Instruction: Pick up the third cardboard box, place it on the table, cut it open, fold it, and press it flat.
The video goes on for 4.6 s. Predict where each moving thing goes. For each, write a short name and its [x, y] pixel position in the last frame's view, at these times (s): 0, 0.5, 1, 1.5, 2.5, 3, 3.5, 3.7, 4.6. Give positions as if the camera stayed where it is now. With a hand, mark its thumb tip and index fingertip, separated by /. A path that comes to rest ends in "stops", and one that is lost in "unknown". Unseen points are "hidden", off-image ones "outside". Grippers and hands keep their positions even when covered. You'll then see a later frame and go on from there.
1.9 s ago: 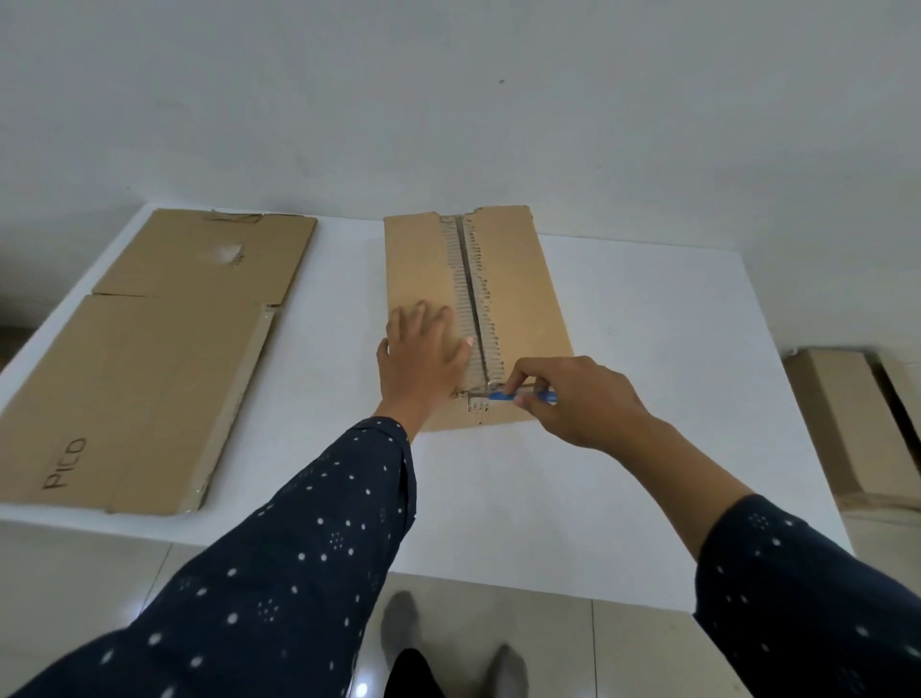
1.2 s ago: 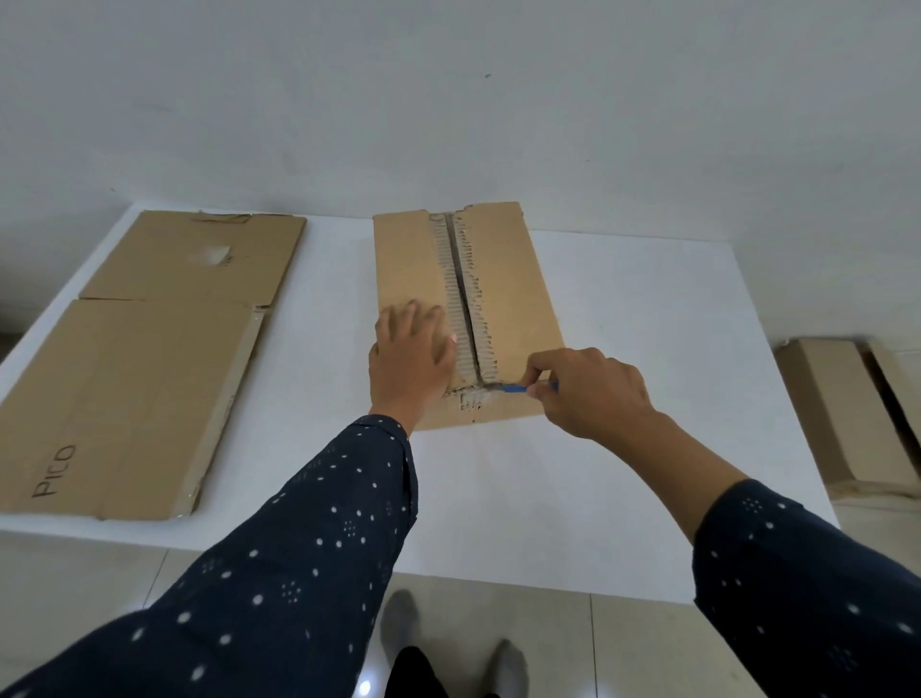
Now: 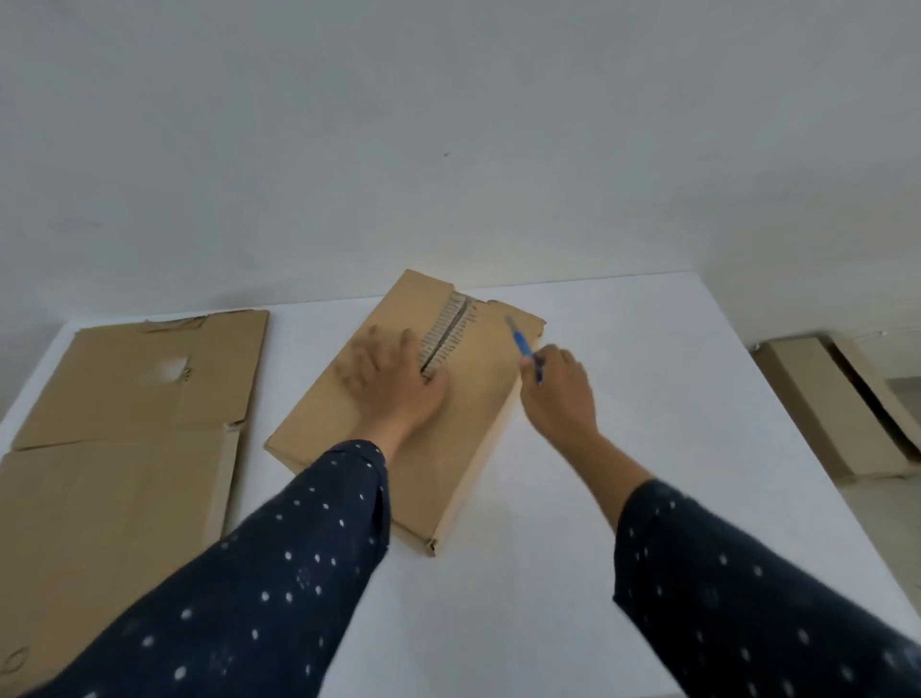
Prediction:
brown cardboard box with orange print: [410, 403] [406, 396] [404, 415] [407, 416] [409, 420] [410, 409] [416, 423] [425, 435] [460, 444]
blue utility knife: [524, 345] [523, 317] [501, 330] [501, 328] [568, 340] [613, 403] stops
left hand: [445, 369]/[406, 329] [522, 400]/[468, 366] [491, 361]/[459, 342] [489, 359]/[459, 340] [482, 366]/[462, 344] [419, 381]/[373, 347] [400, 413]/[344, 365] [400, 419]/[353, 375] [454, 427]/[382, 378]
right hand: [532, 359]/[532, 372] [538, 320]/[544, 337] [527, 318]/[522, 339] [534, 326]/[529, 331] [601, 339]/[588, 349] [521, 370]/[533, 368] [425, 395]/[479, 342] [415, 437]/[487, 377] [484, 415]/[513, 366]

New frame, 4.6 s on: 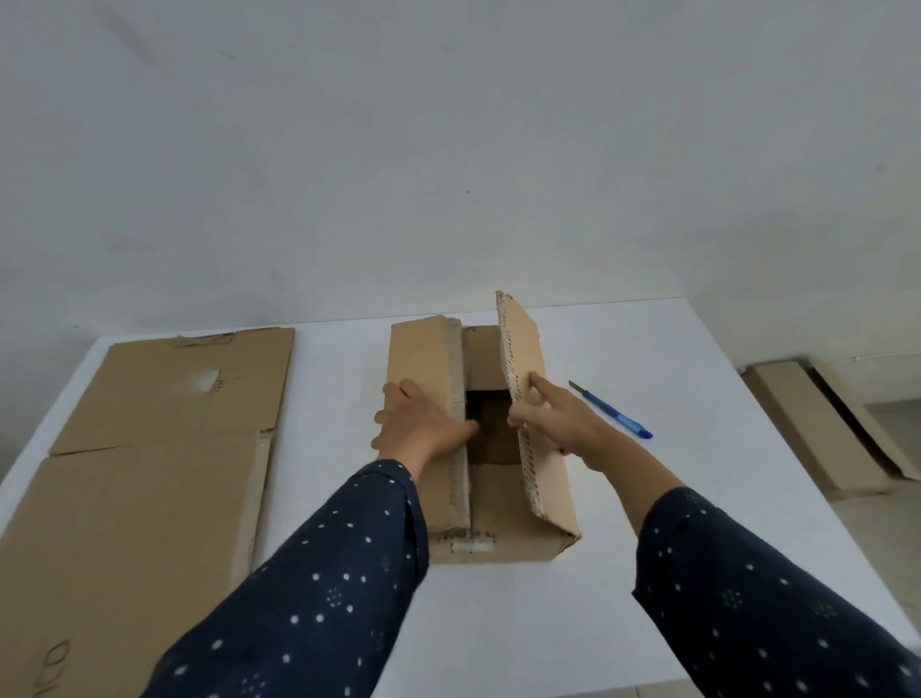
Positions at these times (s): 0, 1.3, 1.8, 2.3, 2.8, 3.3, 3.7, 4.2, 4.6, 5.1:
brown cardboard box with orange print: [482, 446] [541, 398] [538, 393] [539, 407] [556, 408] [558, 403] [571, 415] [555, 409] [547, 400] [533, 415]
left hand: [477, 430]/[410, 387] [470, 285]/[443, 297] [413, 244]/[445, 279] [508, 260]/[484, 312] [572, 237]/[477, 273] [566, 278]/[495, 268] [576, 313]/[522, 309] [471, 281]/[513, 362] [482, 215]/[457, 300] [517, 212]/[479, 258]
right hand: [506, 417]/[529, 376] [546, 304]/[536, 245] [569, 274]/[554, 223] [532, 295]/[536, 242] [547, 284]/[546, 251] [599, 369]/[592, 388] [614, 349]/[621, 399] [520, 265]/[530, 215] [532, 277]/[531, 220] [559, 322]/[549, 288]

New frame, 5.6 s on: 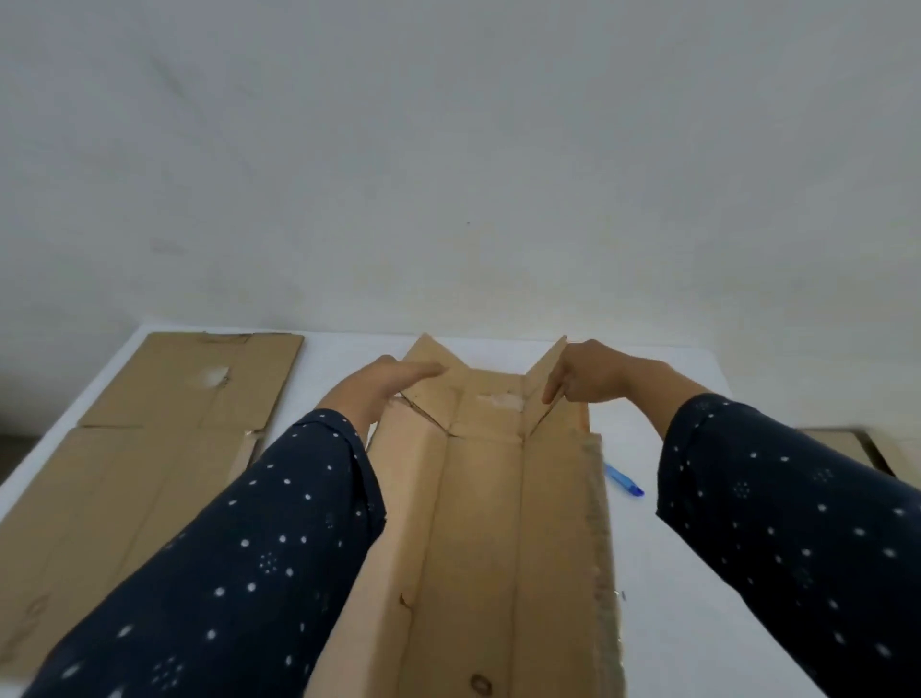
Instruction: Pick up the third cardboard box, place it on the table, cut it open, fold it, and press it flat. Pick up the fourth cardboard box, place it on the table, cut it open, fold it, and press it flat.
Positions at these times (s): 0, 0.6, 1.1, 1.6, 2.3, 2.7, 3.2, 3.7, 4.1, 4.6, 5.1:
brown cardboard box with orange print: [482, 533] [478, 539] [477, 545] [476, 550] [478, 546] [446, 541] [201, 480] [148, 496] [157, 487] [150, 471] [150, 471]
left hand: [464, 358]/[419, 379] [473, 455]/[458, 420] [471, 455]/[457, 419] [460, 580]/[450, 529] [395, 550]/[345, 524] [339, 504]/[333, 516] [31, 421]/[27, 429] [7, 489]/[26, 450] [18, 505]/[30, 485] [195, 503]/[213, 460] [560, 533]/[558, 493]
right hand: [578, 388]/[544, 402] [500, 454]/[508, 422] [498, 454]/[511, 421] [501, 595]/[522, 547] [563, 572]/[603, 546] [556, 534]/[562, 541] [287, 448]/[300, 452] [192, 507]/[215, 475] [216, 497]/[239, 479] [287, 510]/[317, 460] [672, 558]/[677, 497]

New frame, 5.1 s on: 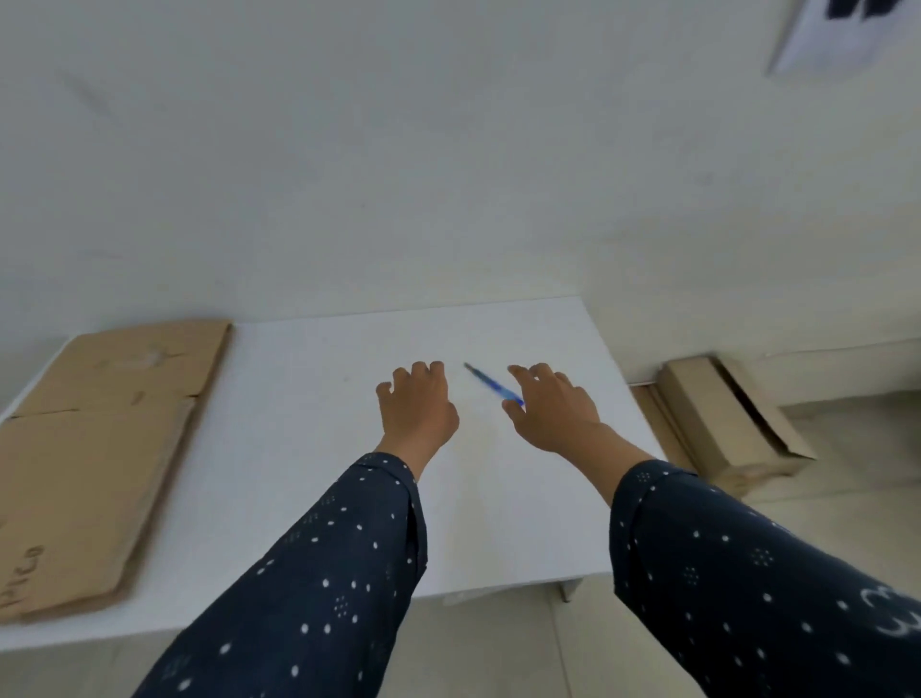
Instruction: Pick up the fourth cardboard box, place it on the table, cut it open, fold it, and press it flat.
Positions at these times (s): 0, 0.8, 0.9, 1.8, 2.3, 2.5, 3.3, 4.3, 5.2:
pale taped cardboard box: [731, 417] [731, 417] [731, 417] [747, 409] [782, 312] [732, 297] [476, 326] [379, 348] [366, 380]
left hand: [436, 403]/[435, 380] [745, 346]/[730, 336] [751, 355]/[735, 346] [744, 417]/[701, 415] [775, 319]/[718, 321] [724, 306]/[664, 314] [450, 330]/[397, 350] [367, 318]/[388, 345] [322, 377]/[305, 355]
right hand: [508, 398]/[514, 364] [800, 355]/[795, 340] [804, 359]/[798, 344] [766, 411]/[793, 400] [817, 306]/[832, 289] [775, 292]/[784, 269] [525, 313]/[534, 286] [392, 317]/[406, 307] [419, 361]/[414, 355]

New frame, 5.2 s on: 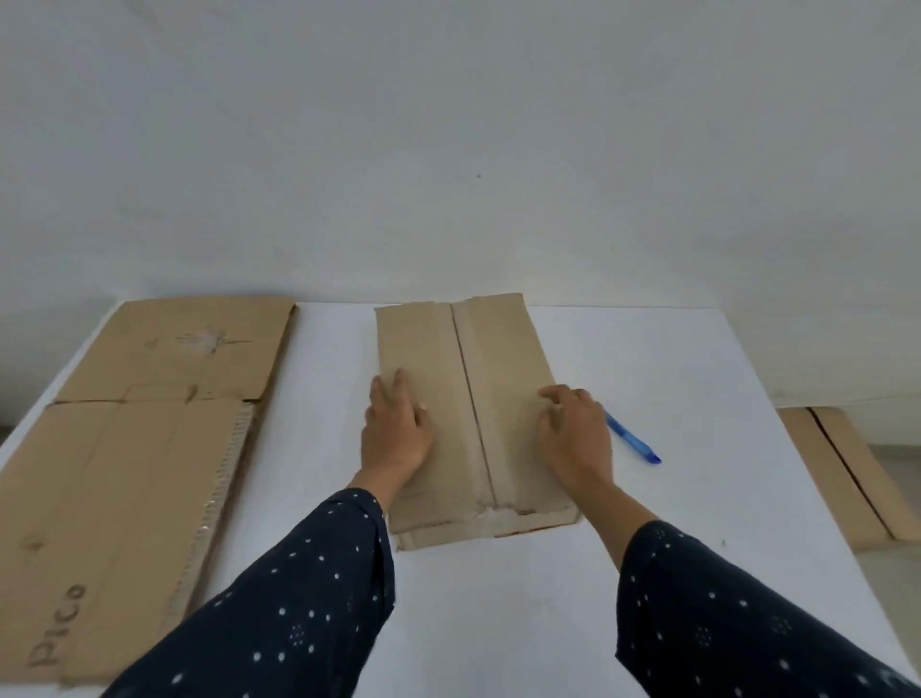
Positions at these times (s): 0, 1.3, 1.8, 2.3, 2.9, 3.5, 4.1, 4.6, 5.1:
blue utility knife: [630, 438] [460, 314] [465, 359] [472, 386] [510, 512] [538, 540] [528, 538] [555, 537] [583, 440]
left hand: [419, 407]/[397, 372] [442, 380]/[426, 353] [446, 383]/[431, 358] [439, 416]/[393, 403] [438, 419]/[386, 411] [472, 449]/[415, 413] [468, 449]/[417, 414] stops
right hand: [551, 405]/[541, 392] [475, 324]/[464, 317] [478, 366]/[475, 365] [488, 395]/[478, 389] [537, 524]/[522, 525] [544, 530]/[526, 530] [536, 531]/[515, 519] [575, 532]/[552, 522] [585, 454]/[585, 467]

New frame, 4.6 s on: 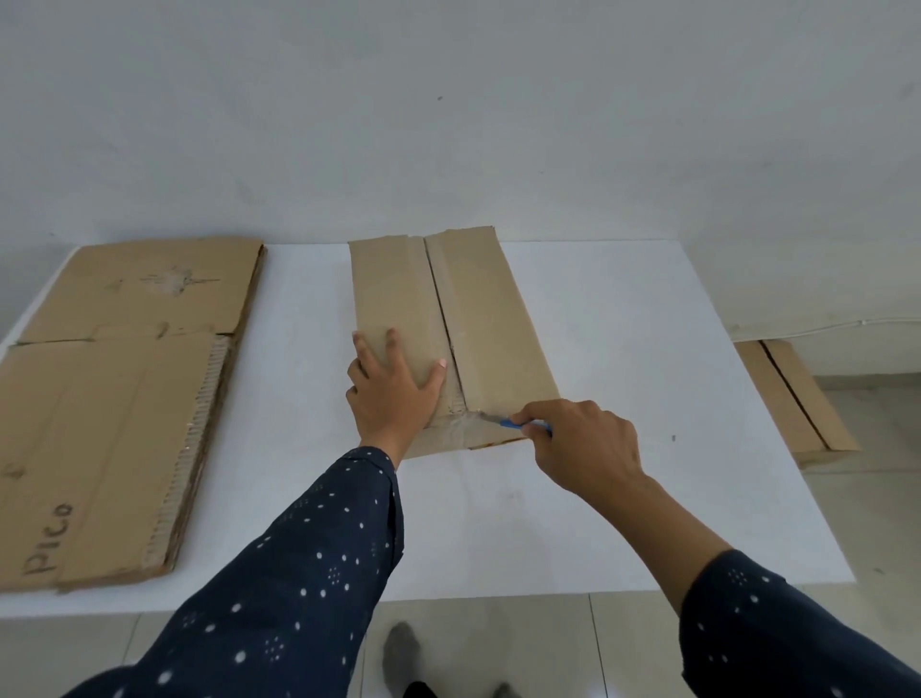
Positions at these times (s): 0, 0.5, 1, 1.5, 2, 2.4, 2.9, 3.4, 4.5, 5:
blue utility knife: [518, 423] [542, 337] [487, 293] [520, 283] [529, 290] [519, 287] [519, 312] [530, 302] hidden [573, 335]
pale taped cardboard box: [446, 341] [448, 341] [402, 351] [398, 307] [388, 299] [390, 301] [391, 301] [391, 299] [393, 302] [389, 307]
left hand: [440, 363]/[389, 333] [434, 364]/[388, 329] [440, 312]/[407, 277] [471, 371]/[473, 312] [482, 305]/[467, 280] [475, 300]/[466, 287] [471, 298]/[466, 285] [473, 295]/[467, 282] [441, 293]/[440, 287] [321, 287]/[266, 292]
right hand: [535, 417]/[516, 413] [544, 350]/[545, 365] [493, 312]/[491, 333] [529, 298]/[530, 317] [540, 297]/[524, 300] [528, 291]/[510, 287] [532, 316]/[509, 312] [547, 304]/[524, 303] [548, 318]/[536, 303] [484, 315]/[491, 309]

